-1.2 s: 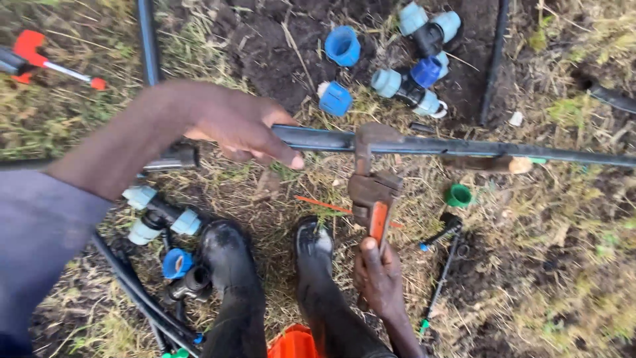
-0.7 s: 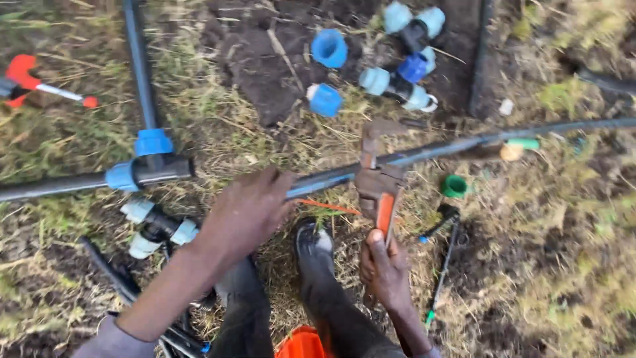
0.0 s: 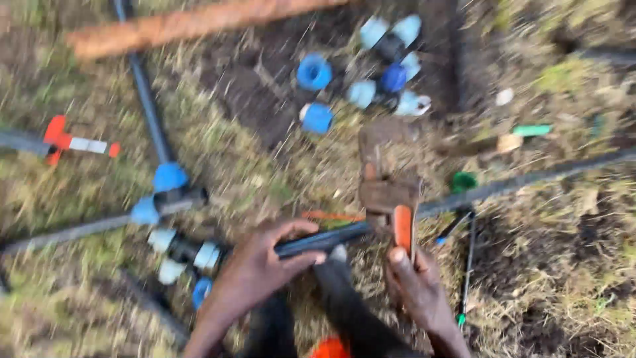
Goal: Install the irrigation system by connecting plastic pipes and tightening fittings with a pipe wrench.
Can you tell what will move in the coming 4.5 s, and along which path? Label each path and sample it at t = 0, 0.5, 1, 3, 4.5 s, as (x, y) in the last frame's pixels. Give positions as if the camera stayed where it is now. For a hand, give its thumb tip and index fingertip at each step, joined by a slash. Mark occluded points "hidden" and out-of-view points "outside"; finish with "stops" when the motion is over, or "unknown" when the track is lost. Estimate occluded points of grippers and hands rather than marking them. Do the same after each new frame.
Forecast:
rusty pipe wrench with orange handle: (396, 207) (338, 227) (280, 225) (290, 229) (279, 98)
long black plastic pipe with blue stripe: (452, 203) (390, 215) (376, 217) (400, 223) (370, 209)
left hand: (315, 259)/(311, 230) (325, 218)/(331, 210) (313, 210)/(324, 215) (328, 220)/(331, 212) (314, 220)/(321, 204)
right hand: (394, 252)/(395, 278) (350, 267)/(355, 289) (315, 266)/(328, 284) (316, 255)/(325, 270) (324, 150)/(331, 131)

